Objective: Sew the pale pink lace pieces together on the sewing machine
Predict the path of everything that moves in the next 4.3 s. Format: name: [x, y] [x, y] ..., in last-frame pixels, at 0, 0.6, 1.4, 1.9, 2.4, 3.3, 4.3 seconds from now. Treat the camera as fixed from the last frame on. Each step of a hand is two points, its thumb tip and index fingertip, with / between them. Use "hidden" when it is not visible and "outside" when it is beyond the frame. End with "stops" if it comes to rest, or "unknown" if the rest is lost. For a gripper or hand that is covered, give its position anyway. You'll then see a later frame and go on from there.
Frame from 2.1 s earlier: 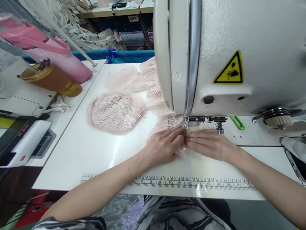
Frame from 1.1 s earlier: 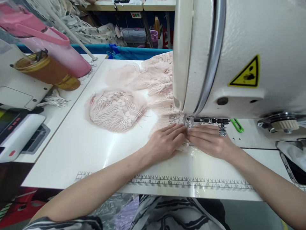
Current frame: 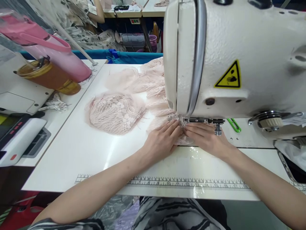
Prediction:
pale pink lace piece: [166, 121] [168, 119] [166, 118] stops
left hand: [176, 137]/[182, 128] [183, 139]/[186, 127] [176, 136]/[183, 129] [177, 138]/[183, 127] [180, 137]/[184, 127] [183, 134]/[186, 125] [179, 134]/[182, 129]
right hand: [192, 135]/[184, 134] [193, 132]/[187, 126] [191, 134]/[183, 134] unknown

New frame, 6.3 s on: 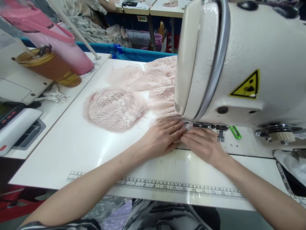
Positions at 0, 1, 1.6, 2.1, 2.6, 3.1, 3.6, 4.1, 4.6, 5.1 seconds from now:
pale pink lace piece: [169, 117] [169, 115] [170, 114] [170, 113] [169, 111] [168, 108] [168, 109] [168, 107] [167, 106] [168, 109]
pale pink lace piece: [115, 110] [115, 110] [115, 110] [115, 110] [115, 110] [115, 110] [115, 110] [115, 110] [115, 110] [106, 112]
left hand: [181, 141]/[187, 130] [183, 139]/[187, 129] [184, 139]/[189, 129] [177, 139]/[187, 132] [177, 136]/[184, 130] [179, 136]/[184, 128] [181, 136]/[185, 128] [182, 133]/[184, 126] [183, 128]/[183, 121] [142, 105]/[147, 98]
right hand: [189, 138]/[184, 140] [195, 135]/[189, 137] [196, 135]/[187, 132] [191, 140]/[187, 135] [189, 140]/[186, 132] [189, 139]/[187, 128] [190, 138]/[187, 130] [191, 138]/[186, 127] [197, 131]/[196, 126] unknown

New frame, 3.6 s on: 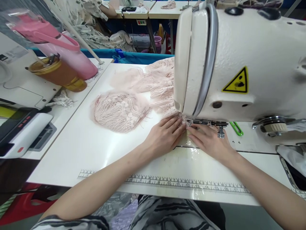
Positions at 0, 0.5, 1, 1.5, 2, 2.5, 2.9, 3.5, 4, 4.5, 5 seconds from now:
pale pink lace piece: [168, 108] [169, 106] [168, 105] [160, 92] stops
pale pink lace piece: [120, 111] [120, 111] [120, 111] [110, 113] [123, 111] [183, 154] [175, 144] [170, 135] [170, 133] [170, 127] [171, 131]
left hand: [182, 134]/[186, 126] [184, 131]/[185, 124] [184, 126]/[184, 119] [144, 106]/[148, 99] [102, 102]/[108, 110] [195, 165]/[198, 154] [187, 146]/[192, 133] [185, 136]/[190, 127] [186, 136]/[191, 126] [185, 134]/[190, 125] [164, 155]/[168, 150]
right hand: [192, 136]/[188, 128] [192, 135]/[188, 125] [198, 128]/[197, 124] unknown

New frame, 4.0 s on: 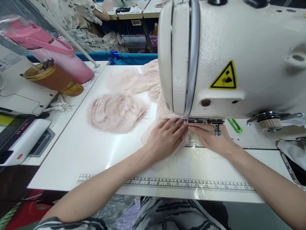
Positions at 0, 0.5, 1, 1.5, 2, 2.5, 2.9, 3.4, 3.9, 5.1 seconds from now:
pale pink lace piece: [167, 133] [167, 128] [169, 131] [170, 123] [170, 120] [171, 118] [169, 117] [168, 115] stops
left hand: [183, 136]/[188, 125] [183, 134]/[188, 124] [161, 156]/[166, 151] [174, 131]/[174, 136] [180, 135]/[184, 134] [177, 137]/[186, 129] [174, 137]/[186, 128] [175, 134]/[185, 125] [178, 135]/[184, 125] [178, 136]/[186, 130]
right hand: [196, 131]/[186, 127] [198, 130]/[187, 128] [197, 134]/[187, 134] [193, 138]/[187, 140] [192, 137]/[186, 139] [189, 139]/[182, 141] [190, 138]/[182, 140] [189, 136]/[182, 138] [191, 133]/[183, 135] [194, 130]/[188, 128]

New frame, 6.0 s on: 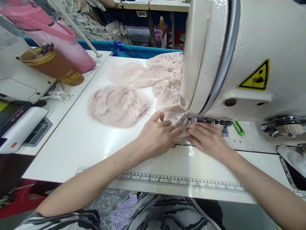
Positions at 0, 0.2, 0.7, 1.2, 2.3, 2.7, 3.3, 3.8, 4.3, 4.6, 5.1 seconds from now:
left hand: [178, 131]/[176, 134] [176, 136]/[180, 136] [181, 133]/[181, 131] [181, 132]/[188, 127] [182, 137]/[188, 127] [182, 136]/[189, 126] [186, 135]/[191, 126] [179, 133]/[187, 128] [178, 133]/[183, 128] [183, 139]/[178, 140] [184, 142]/[178, 144]

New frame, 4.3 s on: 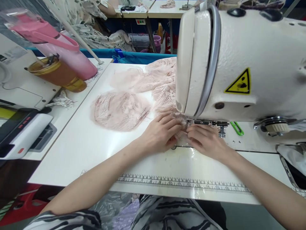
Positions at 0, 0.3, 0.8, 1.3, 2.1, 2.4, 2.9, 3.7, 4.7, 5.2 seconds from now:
pale pink lace piece: [171, 112] [173, 117] [173, 119] [173, 117] [172, 117] [171, 115] [170, 114] [171, 113] [169, 110] [169, 109]
left hand: [178, 135]/[183, 129] [183, 141]/[178, 142] [184, 144]/[178, 145] [182, 146]/[189, 129] [182, 142]/[189, 128] [183, 141]/[191, 128] [186, 140]/[193, 128] [182, 138]/[187, 132] [183, 133]/[186, 127] [183, 132]/[187, 126]
right hand: [191, 137]/[189, 138] [191, 143]/[188, 141] [191, 146]/[188, 148] [192, 144]/[184, 146] [192, 143]/[185, 145] [195, 140]/[189, 142] [199, 132]/[195, 137] [192, 139]/[184, 139] [196, 132]/[187, 132] [196, 128]/[190, 126]

